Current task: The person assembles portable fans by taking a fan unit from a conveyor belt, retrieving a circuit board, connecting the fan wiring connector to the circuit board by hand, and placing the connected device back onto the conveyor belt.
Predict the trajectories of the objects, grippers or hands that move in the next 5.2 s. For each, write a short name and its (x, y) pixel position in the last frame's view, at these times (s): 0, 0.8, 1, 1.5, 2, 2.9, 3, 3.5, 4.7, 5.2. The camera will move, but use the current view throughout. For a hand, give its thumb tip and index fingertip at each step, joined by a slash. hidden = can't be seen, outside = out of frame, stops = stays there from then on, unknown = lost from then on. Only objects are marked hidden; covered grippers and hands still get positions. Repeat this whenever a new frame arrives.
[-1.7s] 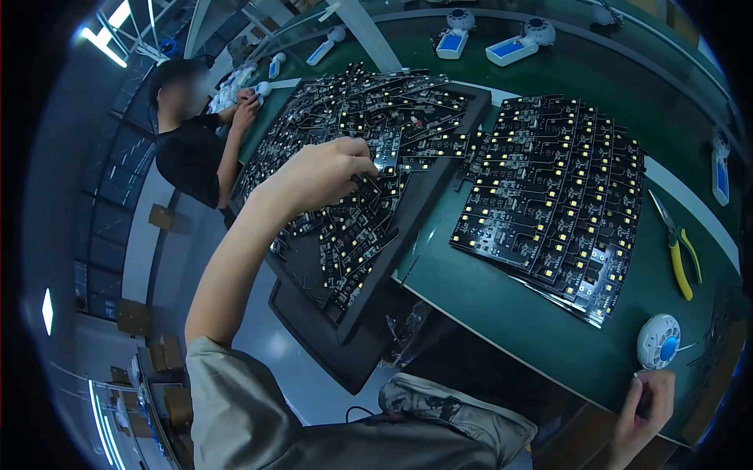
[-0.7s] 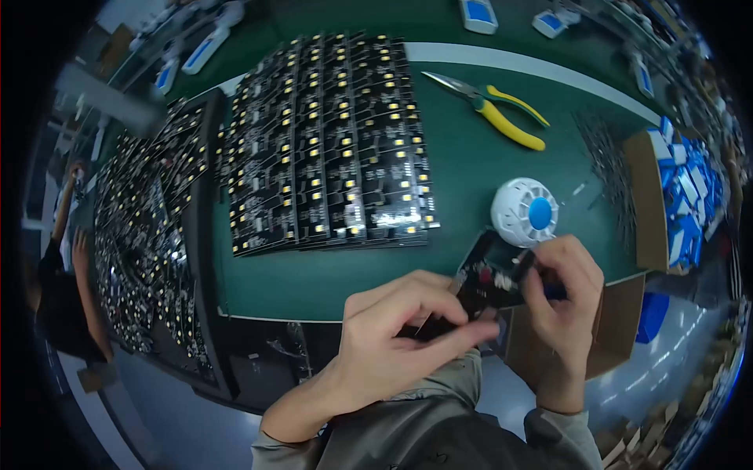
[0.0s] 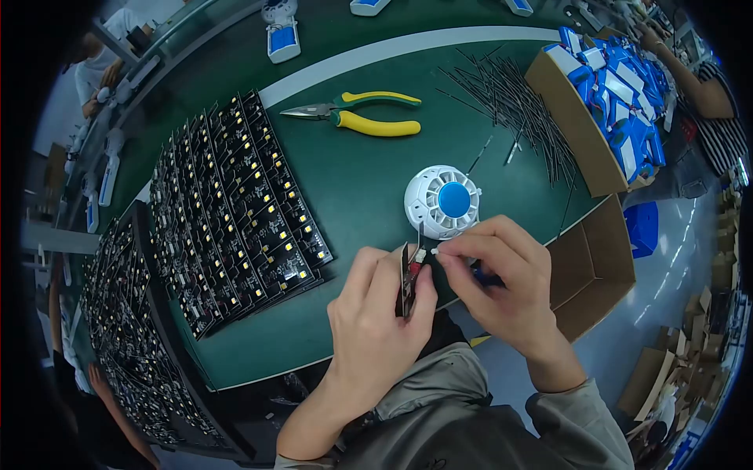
white and blue handheld fan: (459, 233) (450, 245) (442, 248) (418, 249) (303, 30) (119, 134) stops
white and blue handheld fan: (281, 32) (281, 32) (281, 32) (281, 32) (164, 85) (383, 152) (446, 196) (430, 215) (475, 183) (470, 184)
black circuit board: (411, 276) (434, 260) (434, 258) (428, 258) (310, 63) hidden hidden hidden hidden hidden
left hand: (422, 271)/(410, 253) (409, 274)/(411, 245) (416, 275)/(420, 246) (417, 282)/(414, 251) (165, 90)/(150, 105) (364, 245)/(303, 184) (430, 291)/(386, 211) (400, 232)/(399, 218) (327, 373)/(309, 360) (133, 311)/(113, 304)
right hand: (447, 259)/(451, 249) (457, 263)/(455, 251) (452, 258)/(455, 246) (449, 265)/(462, 221) (308, 40)/(345, 14) (337, 218)/(362, 133) (426, 227)/(431, 173) (440, 231)/(451, 187) (451, 210)/(445, 204) (440, 210)/(435, 209)

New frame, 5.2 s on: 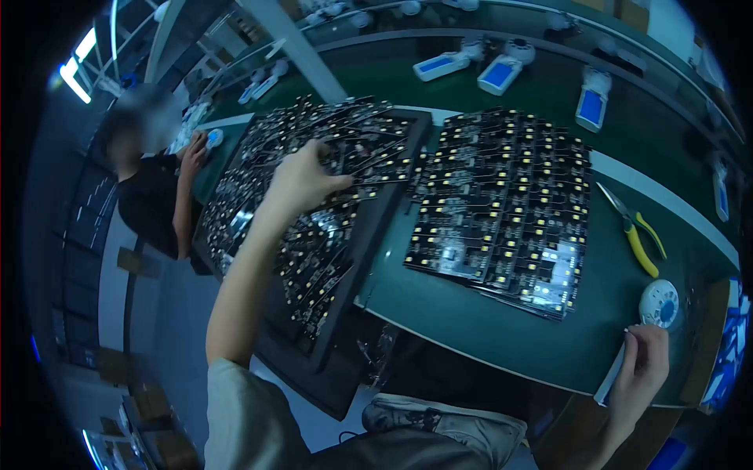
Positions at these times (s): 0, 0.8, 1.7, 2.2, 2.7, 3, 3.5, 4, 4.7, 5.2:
white and blue handheld fan: (644, 331) (650, 343) (645, 328) (644, 330) (643, 330) (642, 328) (644, 332) (681, 205) (544, 93) (544, 93)
white and blue handheld fan: (720, 188) (720, 188) (720, 188) (720, 188) (720, 188) (720, 188) (720, 188) (619, 100) (682, 288) (636, 334)
black circuit board: (333, 167) (587, 267) (568, 286) (568, 278) (567, 275) (567, 276) (575, 281) (630, 205) (565, 86) (565, 86)
left hand: (347, 181)/(323, 155) (640, 305)/(627, 293) (632, 314)/(637, 302) (632, 313)/(634, 301) (632, 311)/(635, 301) (631, 312)/(636, 304) (634, 316)/(636, 303) (624, 137)/(593, 111) (637, 319)/(654, 244) (609, 333)/(616, 327)
right hand: (636, 335)/(635, 333) (643, 333)/(647, 332) (637, 323)/(643, 320) (643, 321)/(648, 319) (645, 319)/(649, 318) (643, 320)/(644, 319) (638, 326)/(652, 317) (690, 208)/(693, 192) (661, 291)/(667, 256) (631, 349)/(652, 330)

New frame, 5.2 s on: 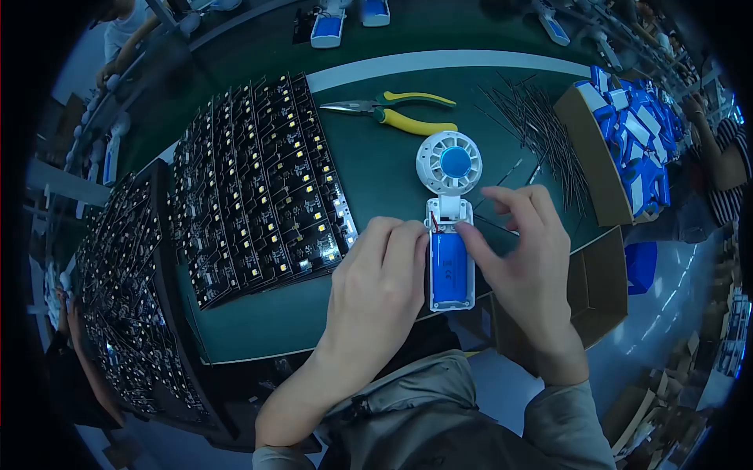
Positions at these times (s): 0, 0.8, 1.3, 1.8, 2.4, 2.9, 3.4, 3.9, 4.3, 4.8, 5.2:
white and blue handheld fan: (449, 221) (413, 226) (404, 239) (386, 223) (479, 221) (468, 227) (460, 223) (441, 218) (328, 39) (146, 96) (146, 96)
white and blue handheld fan: (553, 26) (553, 26) (553, 26) (553, 26) (553, 26) (553, 26) (553, 26) (553, 26) (553, 26) (360, 12) (475, 203)
black circuit board: hidden hidden (144, 290) (355, 337) (416, 226) (411, 233) (419, 227) (403, 233) (331, 80) (109, 121) (109, 121)
left hand: (417, 241)/(418, 231) (122, 315)/(112, 306) (133, 315)/(114, 297) (348, 340)/(346, 297) (431, 229)/(428, 203) (427, 234)/(425, 204) (416, 253)/(423, 201) (394, 255)/(402, 202) (239, 338)/(199, 295) (294, 383)/(271, 349) (437, 250)/(408, 191)
right hand: (476, 232)/(487, 196) (440, 224)/(432, 220) (433, 219)/(427, 216) (424, 218)/(425, 213) (449, 221)/(451, 211) (446, 225)/(449, 213) (448, 226)/(449, 217) (436, 259)/(501, 171) (329, 39)/(362, 27) (367, 31)/(394, 16) (477, 274)/(499, 236)

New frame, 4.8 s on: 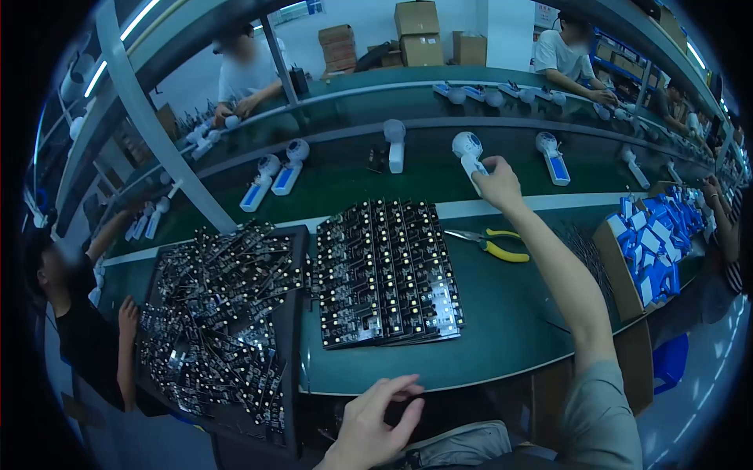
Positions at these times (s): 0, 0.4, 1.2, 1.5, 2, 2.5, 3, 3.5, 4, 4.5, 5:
white and blue handheld fan: (473, 162) (535, 304) (523, 315) (514, 319) (521, 312) (525, 308) (538, 305) (544, 308) (544, 309) (541, 312) (506, 193)
black circuit board: hidden hidden hidden hidden (228, 266) (228, 262) (474, 367) (483, 338) (489, 341) (491, 340) (471, 216)
left hand: (416, 398)/(411, 370) (514, 328)/(501, 293) (515, 327)/(518, 316) (496, 357)/(494, 331) (232, 277)/(227, 258) (235, 263)/(230, 236) (495, 330)/(464, 289) (516, 325)/(519, 308) (517, 326)/(526, 306) (516, 330)/(525, 309) (482, 374)/(487, 343)
right hand: (477, 179)/(493, 168) (535, 345)/(550, 322) (529, 324)/(529, 307) (534, 317)/(532, 312) (523, 316)/(524, 312) (525, 319)/(526, 315) (532, 318)/(535, 312) (531, 321)/(535, 315) (531, 325)/(540, 315) (533, 320)/(544, 305) (499, 203)/(511, 185)

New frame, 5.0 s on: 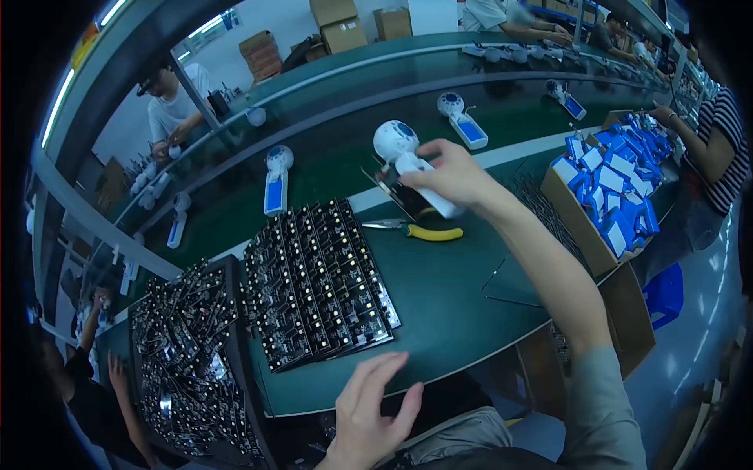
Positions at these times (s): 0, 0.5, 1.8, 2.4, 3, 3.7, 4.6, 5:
white and blue handheld fan: (415, 168) (205, 222) stops
white and blue handheld fan: (462, 121) (446, 125) (430, 324) (436, 320) (445, 312) (447, 308) (435, 304) (335, 154)
white and blue handheld fan: (567, 100) (567, 100) (567, 100) (567, 100) (567, 100) (567, 100) (567, 100) (421, 119)
black circuit board: (402, 196) (326, 140) (326, 140) (326, 140) hidden hidden hidden hidden
black circuit board: hidden hidden hidden (169, 320) (418, 354) (430, 342) (420, 329) (308, 171)
left hand: (415, 383)/(406, 352) (405, 412)/(401, 387) (381, 388)/(367, 376) (177, 327)/(170, 324) (428, 356)/(423, 341) (431, 347)/(429, 321) (414, 367)/(401, 329) (423, 407)/(419, 385)
right hand: (405, 182)/(422, 156) (450, 144)/(462, 122) (439, 347)/(432, 340) (446, 341)/(446, 338) (450, 335)/(448, 330) (453, 334)/(446, 325) (447, 339)/(458, 282) (404, 123)/(421, 105)

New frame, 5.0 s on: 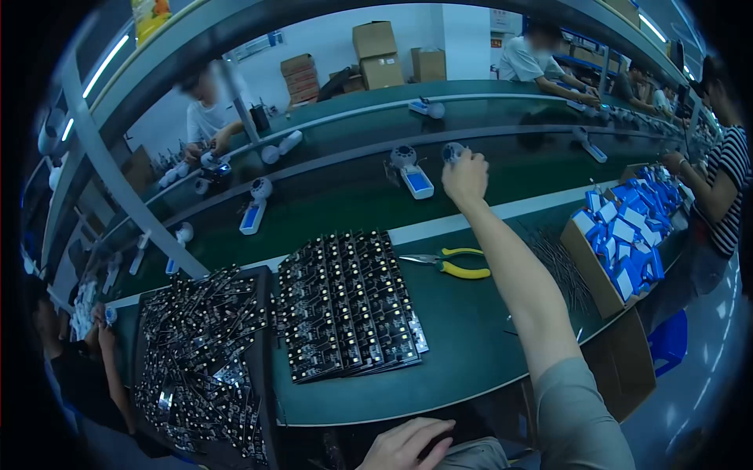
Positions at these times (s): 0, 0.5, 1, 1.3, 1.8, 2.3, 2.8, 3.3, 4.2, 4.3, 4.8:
white and blue handheld fan: (459, 166) (474, 242) (484, 343) (485, 340) (481, 338) (473, 343) (469, 350) (459, 354) (464, 353) (466, 351) (503, 324)
black circuit board: hidden hidden hidden hidden hidden hidden hidden hidden (224, 296) (229, 311) (443, 371)
left hand: (446, 422)/(445, 400) (458, 403)/(453, 382) (481, 377)/(471, 361) (475, 374)/(468, 364) (479, 363)/(475, 366) (451, 423)/(447, 412) (460, 390)/(462, 374) (457, 377)/(453, 357) (213, 318)/(205, 297) (214, 335)/(205, 306) (449, 367)/(432, 337)
right hand: (444, 168)/(461, 152) (496, 258)/(500, 239) (504, 372)/(517, 350) (504, 372)/(515, 351) (492, 368)/(489, 347) (477, 364)/(475, 355) (478, 370)/(477, 362) (479, 366)/(477, 362) (467, 363)/(469, 358) (468, 364)/(467, 359) (505, 333)/(507, 329)

